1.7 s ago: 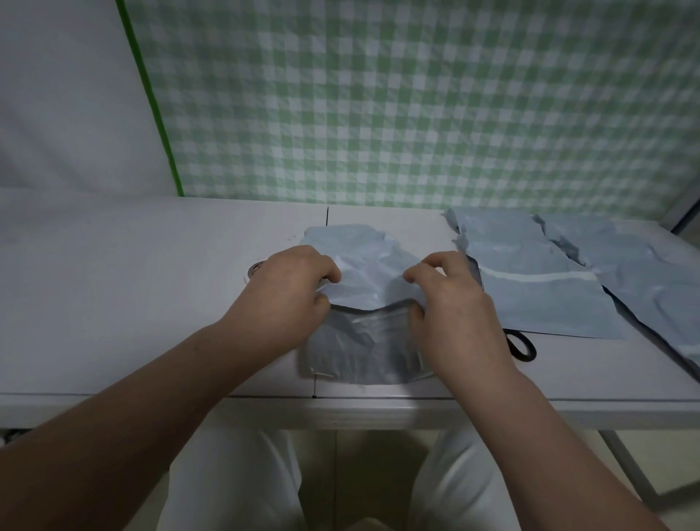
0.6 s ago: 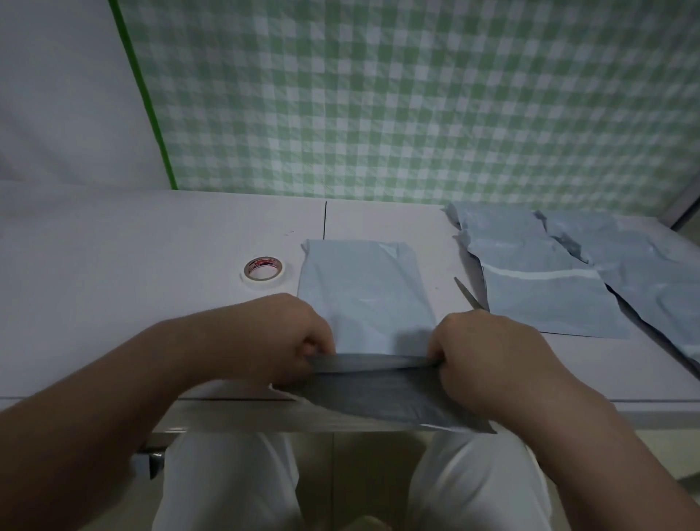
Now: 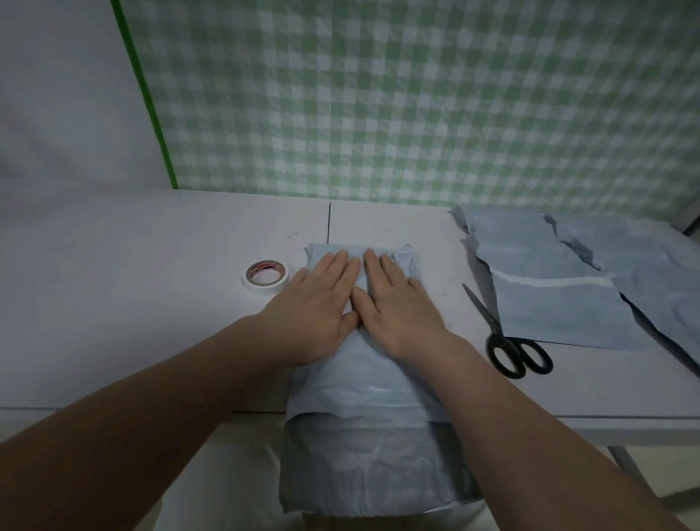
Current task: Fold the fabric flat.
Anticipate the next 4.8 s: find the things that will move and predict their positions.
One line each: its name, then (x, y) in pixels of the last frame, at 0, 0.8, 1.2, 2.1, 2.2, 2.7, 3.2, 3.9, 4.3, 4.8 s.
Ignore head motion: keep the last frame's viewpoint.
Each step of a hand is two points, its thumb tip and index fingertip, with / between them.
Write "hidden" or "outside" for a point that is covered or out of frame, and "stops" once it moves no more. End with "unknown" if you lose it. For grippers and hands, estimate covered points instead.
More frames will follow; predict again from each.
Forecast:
light blue-gray mailer bag: (366, 367) (382, 331) (387, 323) stops
left hand: (366, 310)/(356, 255) (378, 277)/(371, 241) (364, 284)/(366, 248) (387, 287)/(393, 255) (387, 293)/(388, 257) (393, 306)/(390, 274) (376, 331)/(344, 269) (382, 346)/(386, 302) (366, 412)/(379, 361) (349, 403)/(369, 376)
right hand: (356, 286)/(369, 249) (377, 251)/(379, 232) (371, 267)/(370, 275) (389, 272)/(399, 227) (388, 273)/(396, 235) (386, 285)/(377, 273) (389, 309)/(410, 280) (394, 326)/(383, 291) (387, 407)/(376, 342) (423, 418)/(403, 370)

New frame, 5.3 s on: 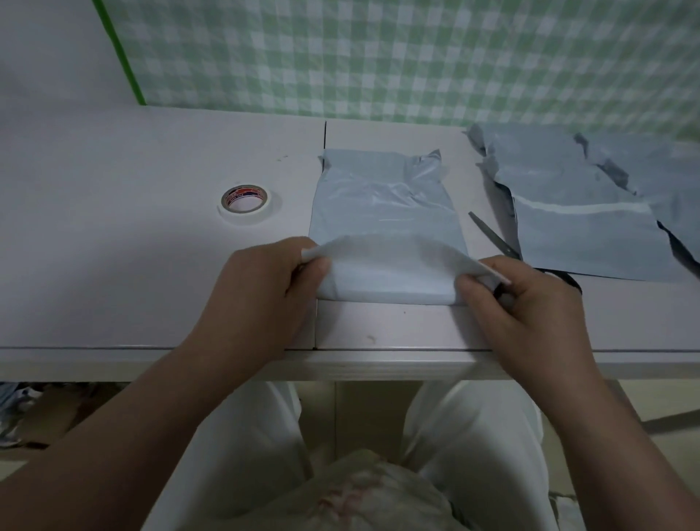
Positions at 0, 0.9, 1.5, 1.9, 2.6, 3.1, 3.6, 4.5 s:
left hand: (320, 255)/(307, 289) (319, 273)/(328, 278) (323, 282)/(334, 276) (330, 289)/(333, 292) (337, 293)/(338, 270) (335, 293)/(335, 283) (405, 255)/(406, 234) (412, 263)/(419, 251)
right hand: (459, 275)/(463, 293) (451, 269)/(476, 303) (452, 268)/(477, 305) (466, 268)/(491, 239) (377, 288)/(361, 241) (437, 284)/(425, 236) (433, 285)/(424, 236) (431, 266)/(423, 253)

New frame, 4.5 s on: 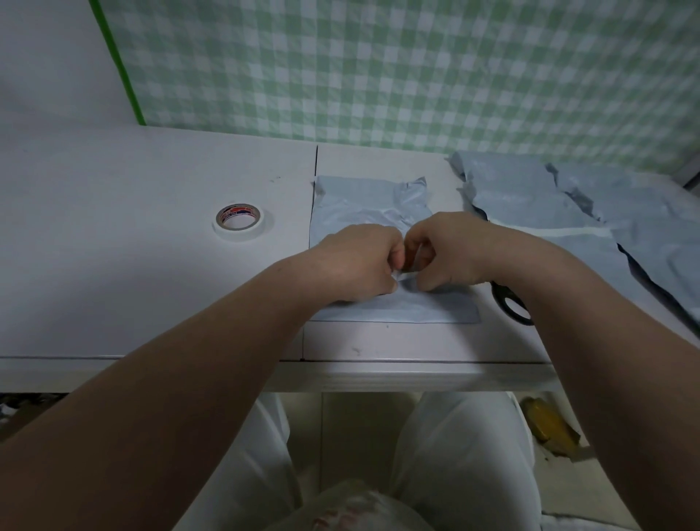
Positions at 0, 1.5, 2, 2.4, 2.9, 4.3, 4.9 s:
left hand: (396, 280)/(402, 268) (409, 281)/(419, 288) (425, 288)/(393, 285) (429, 282)/(394, 282) (376, 306)/(400, 298) (382, 335)/(406, 326) (398, 318)/(386, 319)
right hand: (413, 283)/(405, 271) (412, 283)/(414, 273) (406, 287)/(415, 276) (420, 283)/(428, 272) (448, 254)/(432, 257) (393, 315)/(410, 325) (394, 318)/(408, 326)

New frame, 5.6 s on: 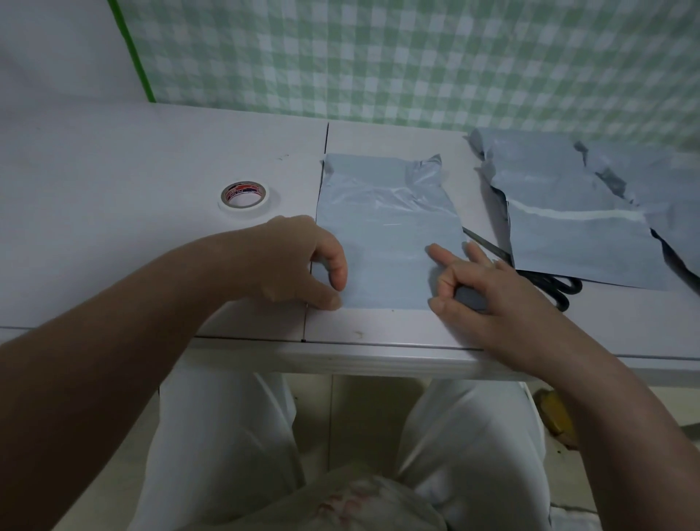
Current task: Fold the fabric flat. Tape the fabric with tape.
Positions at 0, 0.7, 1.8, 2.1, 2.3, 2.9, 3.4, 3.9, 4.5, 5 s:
roll of white tape: (244, 197) (244, 197) (244, 197) (244, 197) (244, 197) (335, 199) (371, 228) (368, 236) (391, 230) (394, 237)
left hand: (347, 302)/(347, 289) (325, 312)/(325, 291) (313, 308)/(335, 303) (293, 307)/(319, 302) (285, 294)/(314, 295) (328, 218)/(335, 220) (338, 203)/(364, 228) (345, 211)/(368, 231) (371, 217)/(392, 190) (373, 216)/(373, 230)
right hand: (428, 305)/(448, 313) (481, 307)/(481, 301) (459, 318)/(445, 317) (481, 316)/(472, 307) (498, 315)/(482, 306) (414, 238)/(409, 218) (370, 248)/(395, 192) (351, 266)/(394, 225) (364, 249)/(404, 218) (362, 262)/(397, 227)

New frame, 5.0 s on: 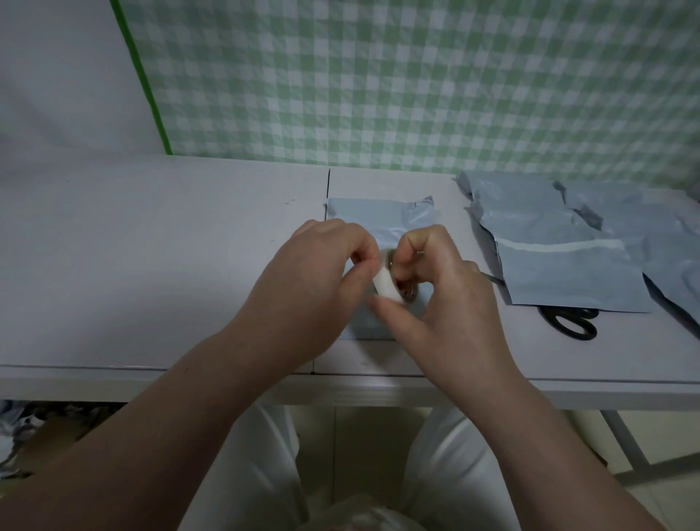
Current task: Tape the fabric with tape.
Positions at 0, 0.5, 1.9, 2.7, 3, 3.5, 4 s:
roll of white tape: (394, 277) (404, 276) (384, 245) (379, 258) (378, 258) (376, 262) (377, 264)
left hand: (374, 258)/(375, 271) (363, 248)/(372, 266) (314, 240)/(319, 249) (328, 268)/(324, 276) (329, 270)/(323, 278) (327, 269)/(322, 278) (325, 267)/(319, 274)
right hand: (366, 299)/(396, 269) (375, 269)/(400, 253) (367, 217)/(397, 252) (365, 233)/(388, 266) (363, 236)/(387, 266) (360, 241)/(383, 271) (355, 248)/(380, 273)

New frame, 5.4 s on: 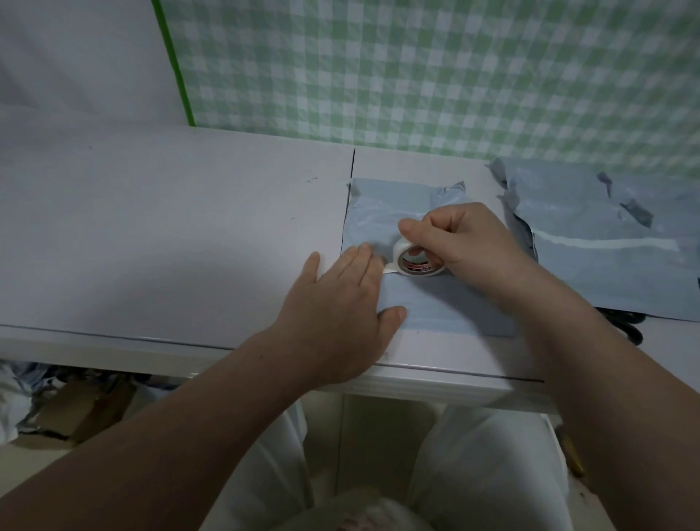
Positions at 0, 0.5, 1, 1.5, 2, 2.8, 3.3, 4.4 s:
roll of white tape: (420, 255) (432, 255) (420, 254) (427, 248) (426, 263) (436, 253) (455, 256) (455, 254)
left hand: (400, 302)/(380, 244) (406, 304)/(380, 247) (426, 304)/(406, 249) (388, 293)/(340, 237) (415, 291)/(404, 214) (428, 296)/(399, 242) (431, 305)/(400, 253) (428, 298)/(400, 249)
right hand: (396, 218)/(432, 256) (402, 233)/(434, 257) (403, 230)/(409, 249) (407, 228)/(415, 246) (426, 218)/(425, 246) (433, 261)/(430, 247) (455, 247)/(442, 219) (452, 256)/(440, 218)

